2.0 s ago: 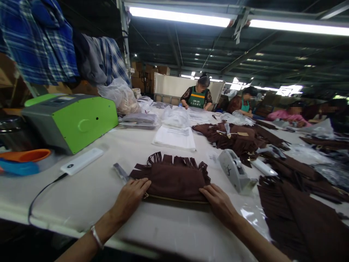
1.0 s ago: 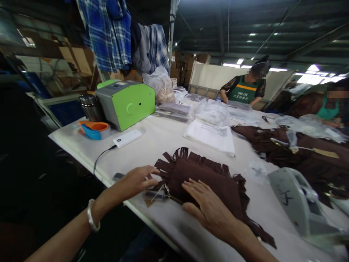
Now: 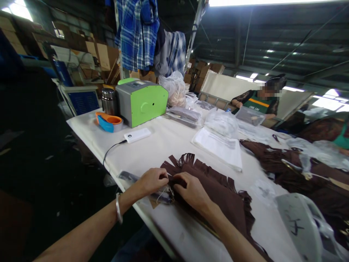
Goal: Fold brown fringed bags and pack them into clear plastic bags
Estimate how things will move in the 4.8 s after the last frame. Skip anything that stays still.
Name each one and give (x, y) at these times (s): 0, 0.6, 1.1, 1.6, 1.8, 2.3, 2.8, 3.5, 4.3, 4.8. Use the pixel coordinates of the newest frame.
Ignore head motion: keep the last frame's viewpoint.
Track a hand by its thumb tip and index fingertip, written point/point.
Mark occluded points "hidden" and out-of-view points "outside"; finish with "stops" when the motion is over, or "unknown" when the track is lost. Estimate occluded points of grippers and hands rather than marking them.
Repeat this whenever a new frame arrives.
left hand: (166, 180)/(166, 182) (159, 178)/(162, 171) (167, 167)/(167, 168) (165, 177)/(167, 176) (170, 180)/(173, 178) (177, 175)/(176, 175) (181, 180)/(182, 172) (180, 192)/(182, 195) (178, 190)/(183, 190) (178, 187)/(181, 186)
right hand: (178, 186)/(173, 179) (170, 179)/(169, 175) unknown

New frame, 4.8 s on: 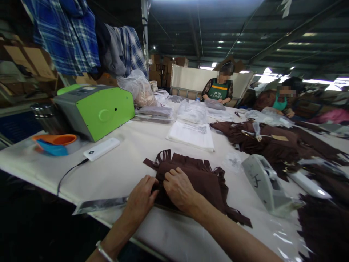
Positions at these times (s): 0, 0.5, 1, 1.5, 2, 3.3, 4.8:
left hand: (155, 190)/(159, 187) (151, 178)/(156, 175) (144, 162)/(150, 162) (171, 170)/(174, 167) (161, 159)/(161, 161) (168, 183)/(167, 161) (222, 217)/(231, 206)
right hand: (165, 185)/(167, 188) (169, 186)/(167, 184) (156, 197)/(163, 172) (191, 166)/(189, 160) (182, 169)/(179, 160) (176, 171)/(172, 170) (275, 241)/(262, 238)

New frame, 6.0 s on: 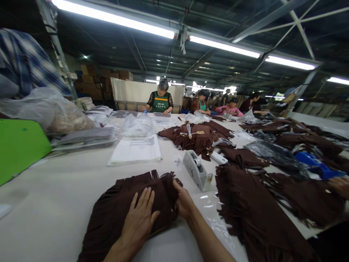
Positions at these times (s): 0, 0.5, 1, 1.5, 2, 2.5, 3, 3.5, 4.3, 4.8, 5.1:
brown fringed bag: (132, 211) (127, 216) (129, 214) (127, 212) (132, 210) (127, 212) (131, 209) (131, 200) (128, 206) (124, 209) (122, 211)
left hand: (155, 209)/(155, 193) (133, 196)/(136, 186) (137, 195)/(143, 185) (138, 188)/(143, 181) (162, 211)/(162, 191) (139, 210)/(146, 203) (111, 184)/(111, 183) (115, 181)/(115, 182) (98, 241)/(109, 235) (94, 224)/(100, 200) (96, 210)/(101, 207)
right hand: (172, 179)/(161, 183) (124, 243)/(137, 203) (153, 184)/(155, 183) (144, 195)/(140, 195) (157, 173)/(157, 175) (141, 195)/(137, 191) (150, 171)/(152, 169) (145, 183)/(147, 176) (150, 211)/(150, 215) (136, 211)/(126, 196) (115, 213)/(106, 196)

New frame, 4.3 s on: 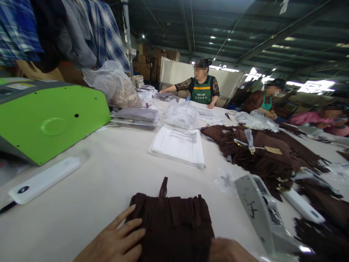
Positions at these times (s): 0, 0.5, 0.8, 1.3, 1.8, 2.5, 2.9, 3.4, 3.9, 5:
brown fringed bag: (170, 231) (162, 223) (160, 226) (155, 228) (162, 230) (157, 229) (157, 228) (164, 229) (161, 238) (169, 241)
left hand: (133, 257)/(145, 260) (131, 218)/(140, 195) (134, 204)/(139, 203) (123, 213)/(130, 220) (129, 218)/(128, 232) (133, 213)/(133, 209) (140, 198)/(140, 197) (113, 246)/(131, 241) (130, 211)/(133, 188) (157, 222)/(161, 222)
right hand: outside (174, 234)/(165, 206) (153, 225)/(147, 199) (153, 215)/(135, 208) (154, 234)/(149, 233) (148, 186)/(148, 190) (147, 189)/(146, 193) (142, 255)/(130, 233) (170, 236)/(166, 200) (199, 182)/(193, 180)

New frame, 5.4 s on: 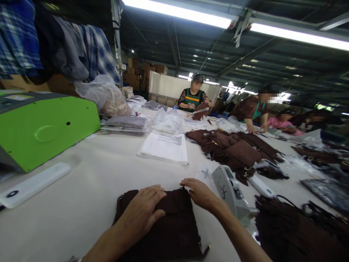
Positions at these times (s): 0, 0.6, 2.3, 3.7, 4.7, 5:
brown fringed bag: (158, 224) (159, 224) (154, 218) (156, 207) (161, 206) (158, 206)
right hand: (190, 191)/(179, 185) (189, 214)/(182, 212) (171, 253)/(177, 207) (153, 196)/(151, 194) (172, 181)/(172, 172) (170, 208)/(170, 188)

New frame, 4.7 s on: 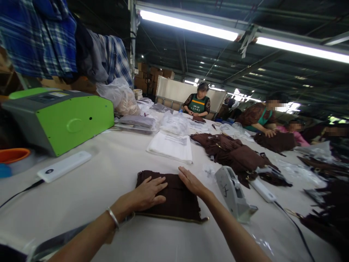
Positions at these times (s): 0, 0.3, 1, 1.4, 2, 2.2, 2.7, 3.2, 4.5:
left hand: (165, 199)/(169, 184) (159, 207)/(168, 187) (139, 185)/(145, 175) (104, 212)/(110, 204) (101, 238)/(100, 232) (101, 232)/(99, 230) (102, 247)/(105, 234) (103, 214)/(106, 212) (95, 208)/(108, 196)
right hand: (179, 174)/(178, 167) (176, 196)/(176, 180) (171, 201)/(173, 182) (142, 213)/(140, 213) (133, 237)/(125, 230) (119, 234)/(114, 228) (124, 234)/(123, 239) (110, 244)/(109, 237) (149, 181)/(149, 181)

